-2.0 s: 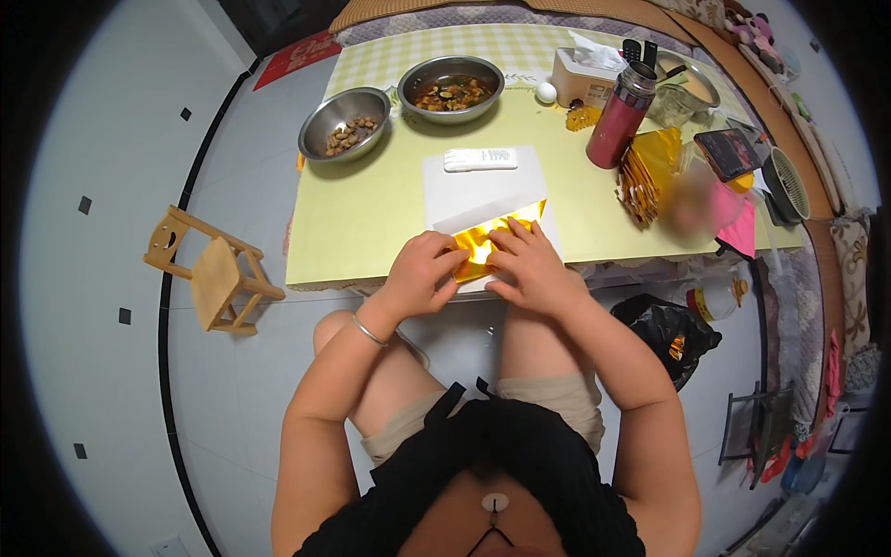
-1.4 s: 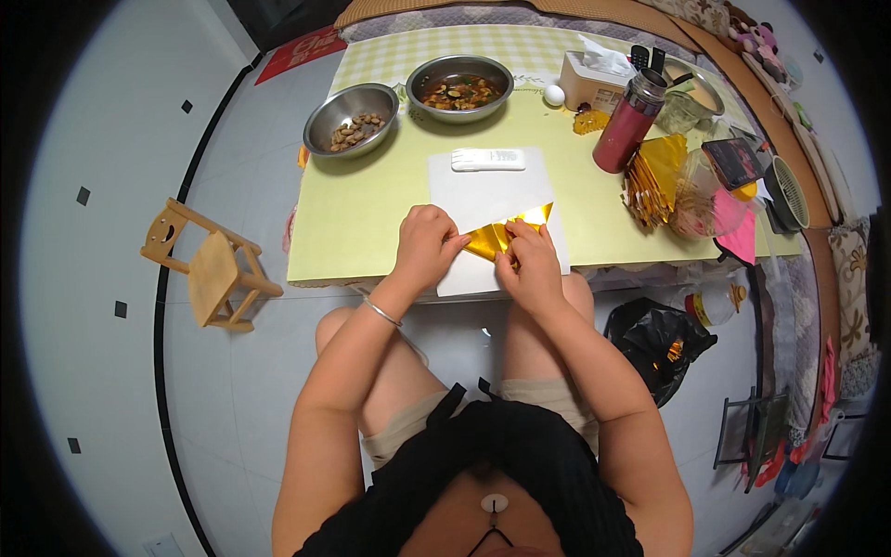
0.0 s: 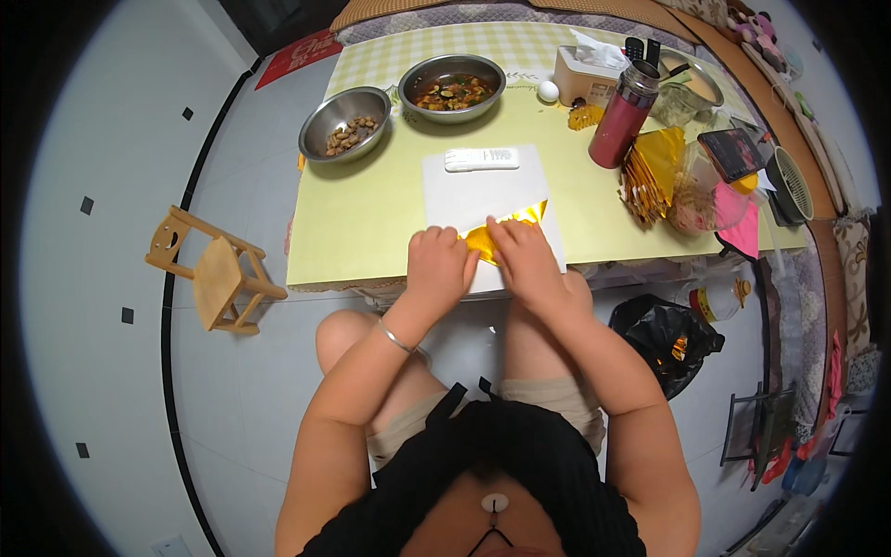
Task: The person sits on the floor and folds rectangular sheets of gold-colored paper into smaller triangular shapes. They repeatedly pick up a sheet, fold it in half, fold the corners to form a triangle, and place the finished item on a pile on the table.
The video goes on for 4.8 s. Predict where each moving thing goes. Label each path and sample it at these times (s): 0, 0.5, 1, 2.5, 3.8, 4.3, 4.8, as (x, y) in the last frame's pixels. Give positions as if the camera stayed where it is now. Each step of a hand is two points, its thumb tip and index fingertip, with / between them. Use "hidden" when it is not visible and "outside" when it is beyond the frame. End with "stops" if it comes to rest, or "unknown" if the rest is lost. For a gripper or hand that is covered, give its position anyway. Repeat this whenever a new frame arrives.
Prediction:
gold foil paper sheet with white back: (489, 240) (503, 242) (506, 241) (475, 205) (462, 227) (477, 209) (523, 208)
left hand: (471, 259)/(464, 244) (475, 233)/(472, 224) (487, 280)/(504, 237) (424, 229)/(421, 222) (413, 242)/(414, 240) (420, 230)/(424, 225) (469, 222)/(468, 217)
right hand: (502, 251)/(493, 217) (524, 216)/(496, 192) (522, 241)/(515, 202) (523, 214)/(527, 211) (512, 229)/(513, 232) (528, 213)/(528, 216) (573, 213)/(569, 209)

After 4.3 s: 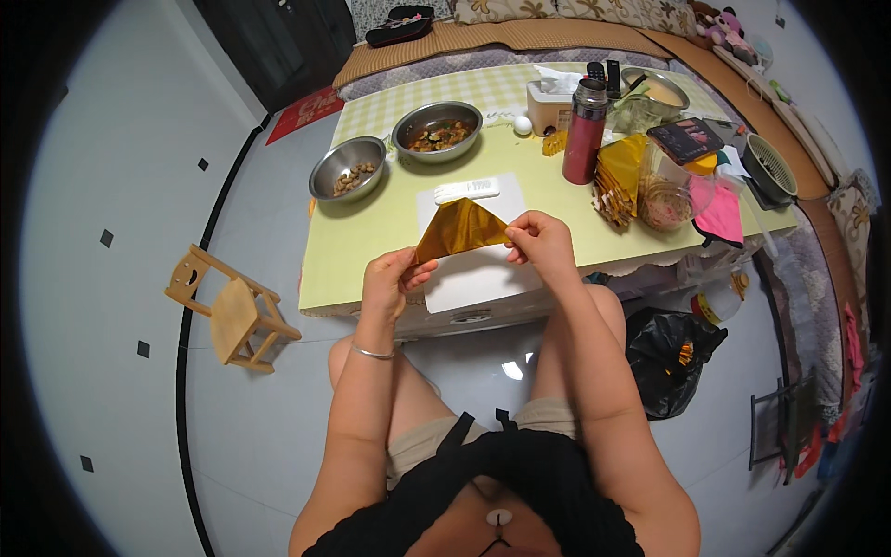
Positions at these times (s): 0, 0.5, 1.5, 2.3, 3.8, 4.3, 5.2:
gold foil paper sheet with white back: (461, 230) (499, 224) (619, 163) stops
gold foil paper sheet with white back: hidden hidden (491, 226) (473, 251) (470, 258) (475, 247) (465, 233)
left hand: (414, 255)/(419, 251) (457, 244)/(456, 240) (615, 182)/(612, 194) (446, 279)/(444, 263) (429, 266)/(436, 264) (433, 259)/(430, 259) (428, 251)/(417, 253)
right hand: (508, 230)/(508, 233) (546, 225)/(543, 221) (650, 224)/(628, 221) (514, 300)/(504, 271) (524, 262)/(523, 261) (525, 258)/(527, 240) (520, 236)/(531, 244)

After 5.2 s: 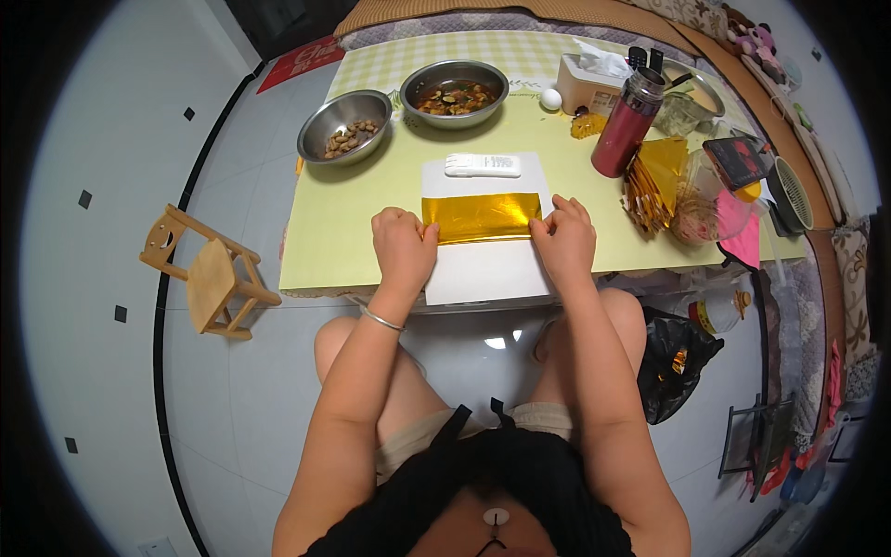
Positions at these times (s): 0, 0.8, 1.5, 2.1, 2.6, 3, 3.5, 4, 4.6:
gold foil paper sheet with white back: (480, 217) (482, 220) (480, 219) (486, 234) (489, 241) stops
left hand: (432, 230)/(418, 231) (439, 265)/(432, 224) (428, 216)/(424, 216) (433, 233)/(421, 242) (439, 246)/(422, 250) (441, 245)/(423, 249) (441, 248)/(429, 242) (456, 253)/(483, 237) (470, 304)/(446, 245)
right hand: (537, 224)/(549, 234) (531, 259)/(541, 219) (532, 208)/(532, 199) (536, 224)/(540, 234) (543, 234)/(547, 238) (542, 236)/(550, 240) (541, 236)/(551, 240) (495, 279)/(496, 237) (536, 259)/(535, 238)

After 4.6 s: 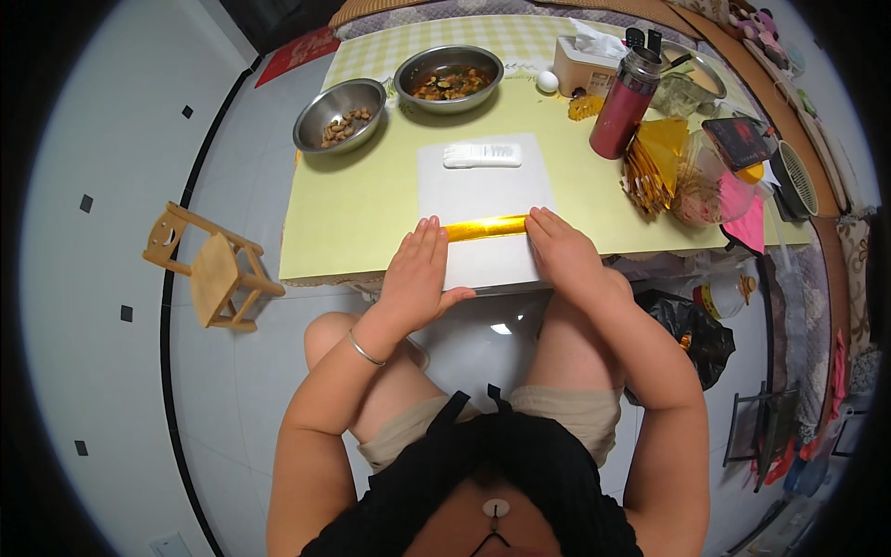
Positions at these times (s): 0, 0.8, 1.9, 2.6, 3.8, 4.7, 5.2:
gold foil paper sheet with white back: (486, 227) (491, 143) (484, 224) (477, 249) (488, 229) (484, 232) (481, 220)
left hand: (468, 288)/(443, 229) (458, 127)/(456, 128) (483, 306)/(482, 246) (452, 255)/(446, 248) (490, 274)/(479, 227) (479, 313)/(472, 238) (486, 295)/(476, 224)
right hand: (534, 241)/(533, 220) (542, 192)/(569, 152) (522, 273)/(511, 236) (512, 275)/(516, 267) (523, 209)/(538, 210) (505, 270)/(509, 220) (523, 255)/(524, 226)

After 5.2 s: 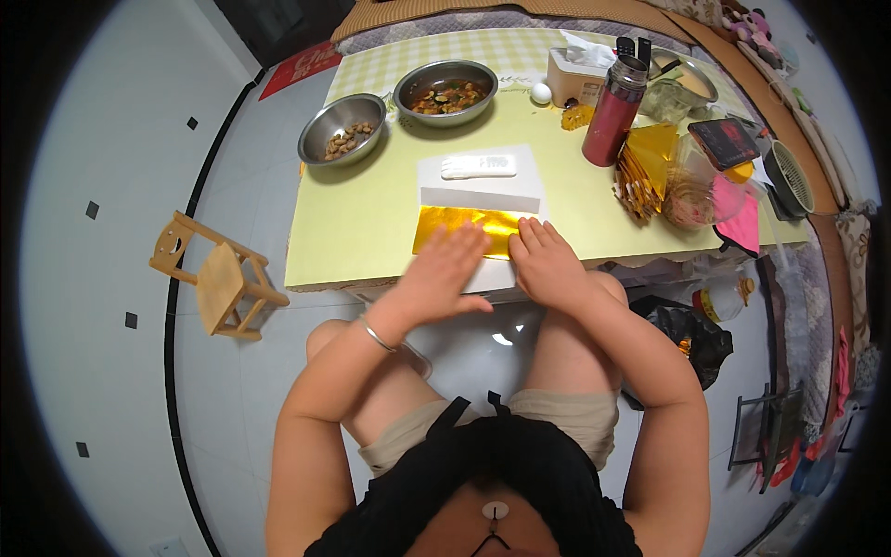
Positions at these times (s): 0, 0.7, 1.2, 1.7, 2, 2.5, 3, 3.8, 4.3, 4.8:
left hand: (484, 302)/(474, 234) (486, 232)/(477, 242) (487, 226)/(477, 238) (486, 233)/(475, 236) (442, 270)/(442, 243) (437, 281)/(452, 261) (435, 263)/(441, 248) (445, 229)/(433, 231) (448, 232)/(441, 229) (460, 228)/(457, 198)
right hand: (520, 263)/(520, 235) (521, 220)/(524, 200) (499, 275)/(498, 219) (494, 284)/(486, 228) (499, 294)/(476, 253) (503, 286)/(487, 264) (469, 270)/(481, 259) (477, 262)/(471, 230) (477, 261)/(473, 229) (513, 218)/(495, 177)

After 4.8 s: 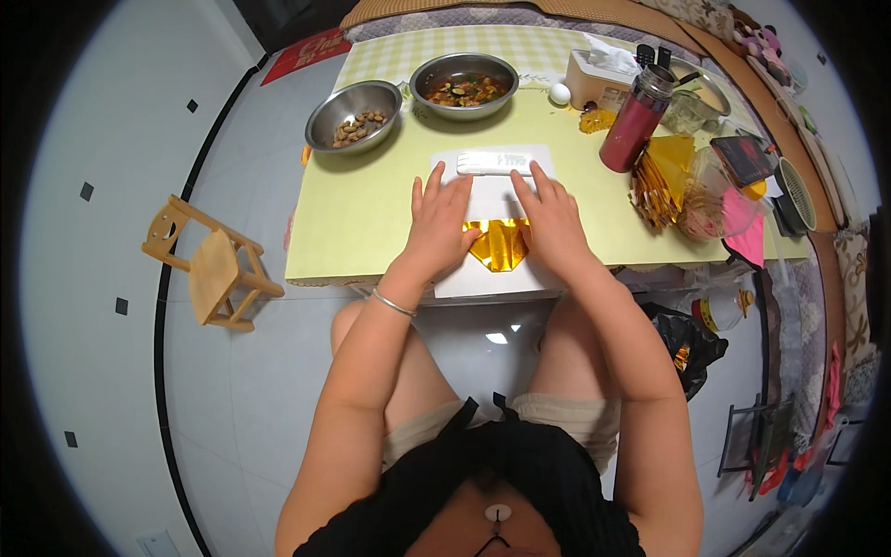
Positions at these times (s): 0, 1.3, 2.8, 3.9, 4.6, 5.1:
gold foil paper sheet with white back: (497, 244) (496, 246) (491, 213) (546, 216) (594, 143) (661, 161)
left hand: (474, 225)/(473, 194) (473, 302)/(480, 244) (436, 229)/(438, 215) (491, 229)/(490, 229) (560, 183)/(555, 190) (642, 178)/(641, 191)
right hand: (529, 218)/(514, 175) (516, 277)/(521, 210) (543, 228)/(538, 224) (598, 230)/(594, 230) (664, 229)/(642, 231) (661, 233)/(644, 238)

